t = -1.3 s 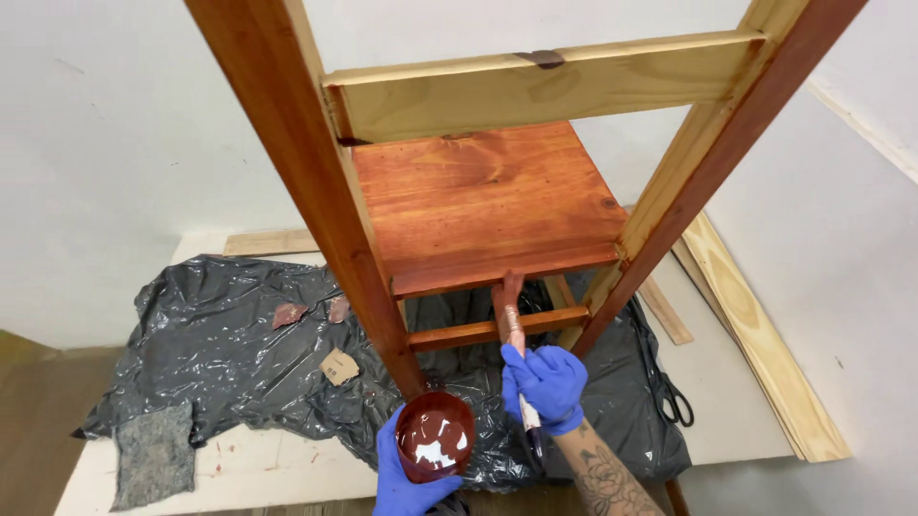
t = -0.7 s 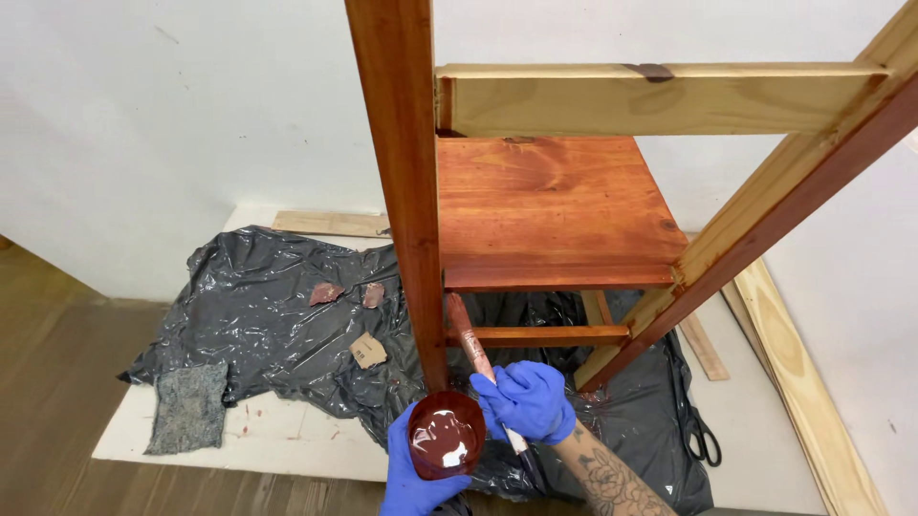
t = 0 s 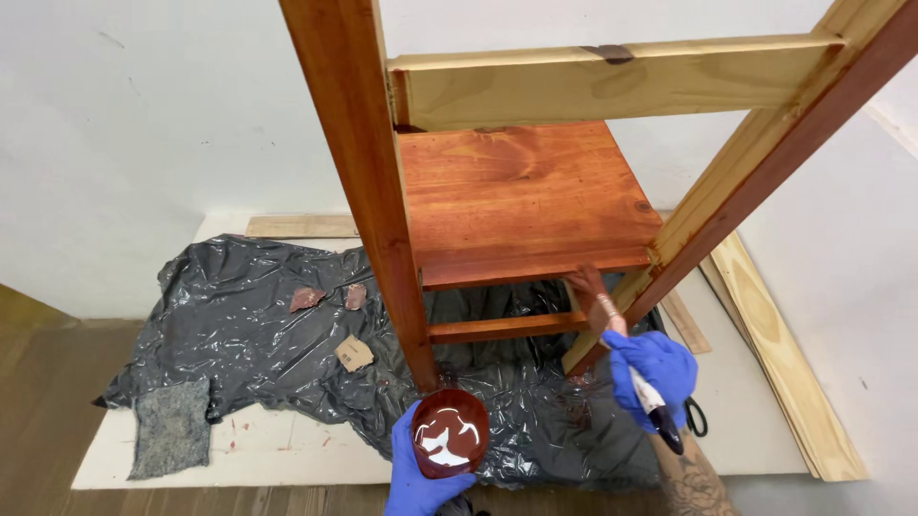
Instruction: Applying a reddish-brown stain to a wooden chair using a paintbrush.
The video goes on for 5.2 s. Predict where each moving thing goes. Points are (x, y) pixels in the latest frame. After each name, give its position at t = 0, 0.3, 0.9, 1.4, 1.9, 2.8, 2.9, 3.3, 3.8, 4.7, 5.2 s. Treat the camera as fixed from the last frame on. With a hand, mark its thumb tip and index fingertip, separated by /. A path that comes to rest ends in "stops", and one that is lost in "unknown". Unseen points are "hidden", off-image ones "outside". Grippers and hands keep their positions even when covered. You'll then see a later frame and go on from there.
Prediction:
paintbrush with white and dark handle: (625, 355) (685, 387) (638, 446) (582, 353) (496, 197) (494, 198) (493, 193) (523, 264) (500, 178) (510, 218) (494, 250)
small round cup of reddish-brown stain: (449, 431) (460, 436) (470, 457) (440, 450) (421, 428) (416, 414) (415, 414) (417, 415) stops
left hand: (478, 471)/(422, 404) (486, 474)/(430, 405) (490, 506)/(446, 424) (461, 498)/(414, 420) (448, 469)/(393, 402) (447, 452)/(389, 388) (446, 452)/(388, 388) (446, 457)/(392, 391) (452, 456)/(397, 389) stops
right hand: (607, 351)/(607, 342) (682, 359)/(675, 358) (634, 436)/(632, 416) (600, 353)/(589, 348) (530, 194)/(529, 198) (527, 204)/(526, 199) (523, 201)/(523, 197) (517, 255)/(504, 249) (534, 174)/(538, 180) (525, 205)/(526, 213) (480, 242)/(471, 241)

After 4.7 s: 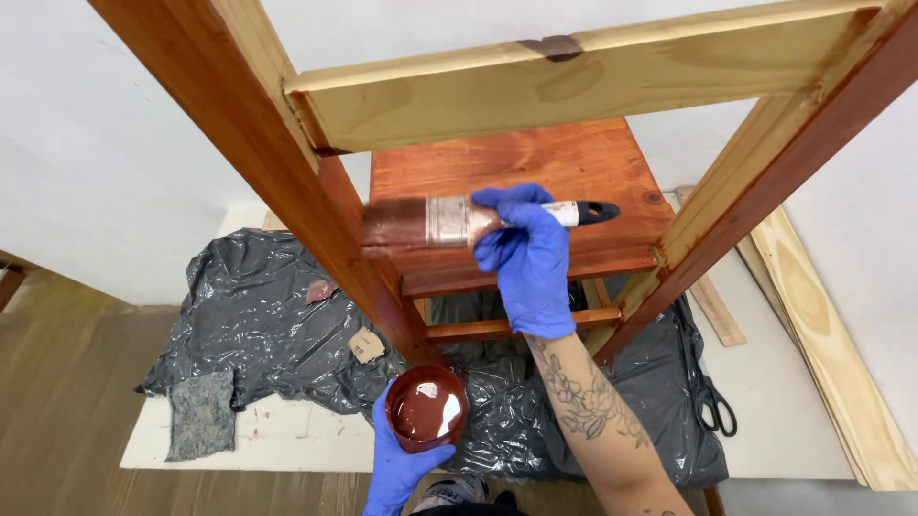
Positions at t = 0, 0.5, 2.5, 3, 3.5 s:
paintbrush with white and dark handle: (491, 219) (477, 254) (549, 353) (514, 307) (540, 355)
small round cup of reddish-brown stain: (426, 407) (425, 410) (416, 434) (409, 405) (388, 415)
left hand: (453, 447)/(398, 383) (454, 451)/(398, 386) (446, 473)/(394, 407) (429, 448)/(389, 378) (412, 456)/(373, 387)
right hand: (507, 204)/(508, 213) (461, 245)/(451, 244) (526, 304)/(504, 338) (507, 240)/(514, 238) (532, 339)/(531, 424)

